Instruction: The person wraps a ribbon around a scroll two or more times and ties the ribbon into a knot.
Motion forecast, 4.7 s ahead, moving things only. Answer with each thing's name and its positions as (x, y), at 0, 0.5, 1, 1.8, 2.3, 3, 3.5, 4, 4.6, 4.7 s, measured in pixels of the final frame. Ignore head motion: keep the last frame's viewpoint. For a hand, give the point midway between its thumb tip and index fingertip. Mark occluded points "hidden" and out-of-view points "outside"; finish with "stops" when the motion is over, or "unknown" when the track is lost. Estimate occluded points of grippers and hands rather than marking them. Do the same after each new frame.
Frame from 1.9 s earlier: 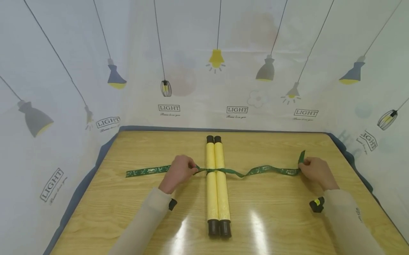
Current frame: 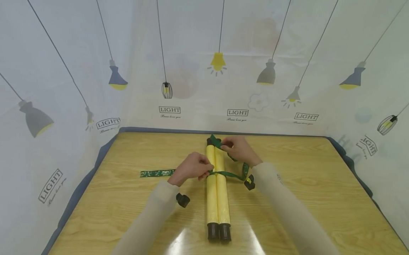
green patterned ribbon: (222, 173) (221, 173) (222, 173) (211, 173) (210, 169) stops
left hand: (212, 167) (213, 167) (212, 166) (214, 165) (207, 155) (208, 151) (206, 155) (199, 152) (191, 167) (193, 171)
right hand: (221, 145) (212, 145) (218, 148) (214, 166) stops

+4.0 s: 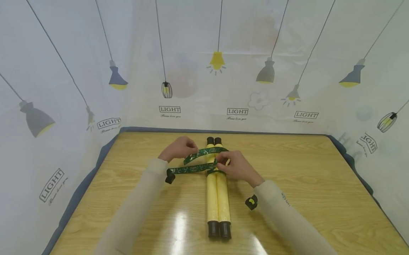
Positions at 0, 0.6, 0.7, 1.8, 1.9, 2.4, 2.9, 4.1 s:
left hand: (199, 151) (192, 166) (193, 170) (224, 189) (219, 184) (210, 163) (212, 161) (207, 157)
right hand: (216, 163) (216, 163) (215, 163) (214, 162) (214, 162) (212, 162) (212, 162) (225, 189)

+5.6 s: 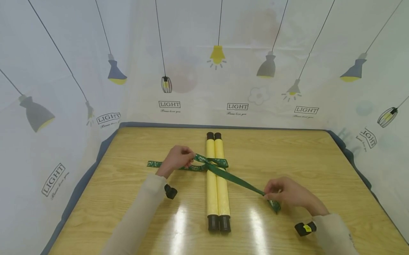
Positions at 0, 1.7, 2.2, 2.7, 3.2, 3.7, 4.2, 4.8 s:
green patterned ribbon: (209, 165) (216, 170) (219, 167) (218, 164) (217, 164) (213, 162) stops
left hand: (196, 154) (213, 168) (214, 163) (213, 159) (214, 158) (208, 144) (206, 154) (201, 153)
right hand: (262, 193) (215, 160) (216, 159) (217, 156) (217, 157) (217, 158) (219, 158) (231, 153)

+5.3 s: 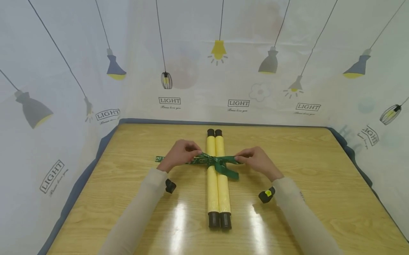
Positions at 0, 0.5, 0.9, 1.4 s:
left hand: (202, 151) (199, 154) (197, 157) (196, 161)
right hand: (234, 156) (243, 157) (246, 160) (249, 161)

